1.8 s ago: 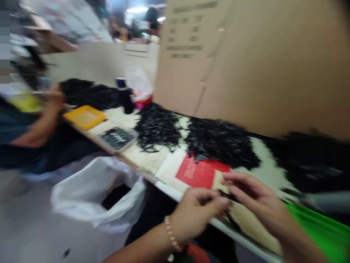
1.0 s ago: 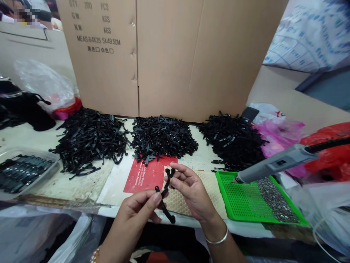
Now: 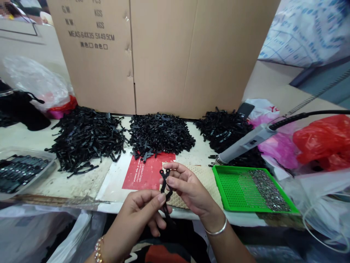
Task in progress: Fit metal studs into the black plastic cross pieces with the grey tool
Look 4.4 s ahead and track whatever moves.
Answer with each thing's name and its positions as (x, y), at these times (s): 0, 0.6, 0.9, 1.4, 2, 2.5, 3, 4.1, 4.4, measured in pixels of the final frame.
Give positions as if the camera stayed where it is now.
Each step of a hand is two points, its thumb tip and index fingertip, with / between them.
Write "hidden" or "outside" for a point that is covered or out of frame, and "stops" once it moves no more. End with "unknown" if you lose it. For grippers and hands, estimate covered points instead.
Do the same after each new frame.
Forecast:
grey electric screwdriver: (245, 145) (245, 145) (245, 145) (245, 145) (245, 145) (245, 145) (268, 152) (308, 185) (308, 184)
black plastic cross piece: (165, 188) (164, 189) (164, 188) (167, 187) (159, 184) (167, 182) (196, 179) (208, 183) (209, 182)
left hand: (168, 195)/(170, 208) (168, 191)/(168, 205) (168, 191)/(168, 200) (171, 189)/(171, 197) (161, 182)/(152, 172) (174, 189)/(171, 186) (198, 177)/(199, 179) (214, 183)/(210, 185) (215, 183)/(211, 185)
right hand: (168, 181)/(165, 168) (167, 181)/(165, 169) (166, 182)/(166, 169) (170, 181)/(170, 169) (167, 182)/(168, 178) (174, 194)/(174, 184) (248, 160)/(256, 150) (271, 178)/(269, 175) (271, 178)/(269, 174)

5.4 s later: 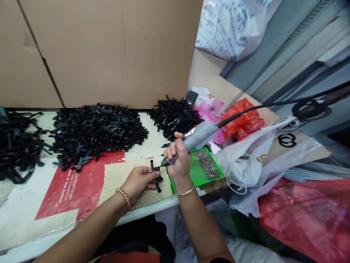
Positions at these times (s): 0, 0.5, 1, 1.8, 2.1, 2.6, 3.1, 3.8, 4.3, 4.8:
grey electric screwdriver: (194, 139) (190, 140) (190, 141) (188, 143) (226, 157) (223, 159) (222, 159) (204, 150) (196, 151) (195, 152)
right hand: (179, 139)/(176, 136) (174, 141)/(173, 137) (173, 142)/(172, 139) (171, 147)/(170, 140) (208, 154)/(206, 149) (204, 157)/(204, 153) (203, 158)/(203, 155) (188, 151)/(184, 145) (178, 153)/(177, 148) (178, 154)/(177, 149)

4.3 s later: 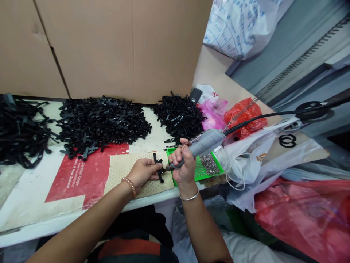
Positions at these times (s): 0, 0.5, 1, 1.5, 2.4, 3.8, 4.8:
grey electric screwdriver: (201, 145) (201, 146) (203, 147) (194, 148) (225, 154) (198, 138) (193, 139)
left hand: (166, 165)/(158, 169) (166, 165)/(158, 169) (165, 165)/(158, 169) (166, 165)/(158, 169) (161, 170)/(162, 167) stops
right hand: (183, 147)/(182, 142) (183, 148)/(182, 143) (182, 149)/(181, 144) (172, 155)/(171, 152) (208, 153)/(208, 149) (182, 138)/(178, 135) (176, 141)/(176, 137)

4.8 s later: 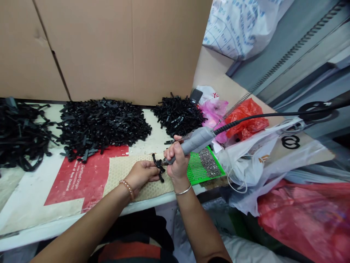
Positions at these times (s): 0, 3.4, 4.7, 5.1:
grey electric screwdriver: (194, 142) (177, 135) stops
curved black plastic strip: hidden hidden outside (70, 189)
left hand: (164, 172)/(163, 168) (4, 176)/(20, 158) outside (74, 187)/(77, 177)
right hand: (176, 143)/(176, 139) (139, 186)/(130, 182) unknown

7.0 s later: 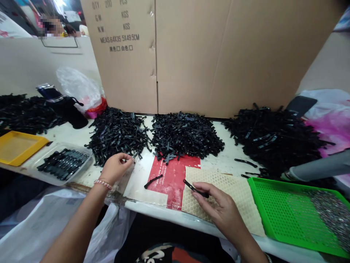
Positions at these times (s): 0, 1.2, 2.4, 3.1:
flat black plastic strip: (196, 189) (191, 197) (189, 193) (171, 188)
curved black plastic strip: (129, 159) (191, 198) (190, 194) (170, 184)
left hand: (134, 160)/(131, 161) (193, 213)/(187, 194) (188, 207)/(187, 197) (173, 181)/(172, 182)
right hand: (197, 195)/(194, 188) (201, 209)/(195, 200) (196, 204)/(191, 194) (193, 147)/(191, 143)

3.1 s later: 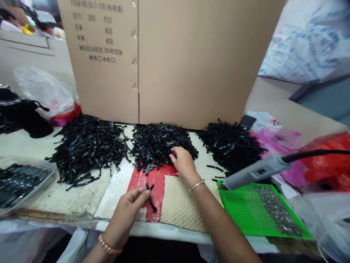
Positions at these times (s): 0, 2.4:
flat black plastic strip: (150, 197) (171, 225)
curved black plastic strip: (150, 193) (165, 235)
left hand: (153, 190)/(152, 191) (171, 244)/(170, 244)

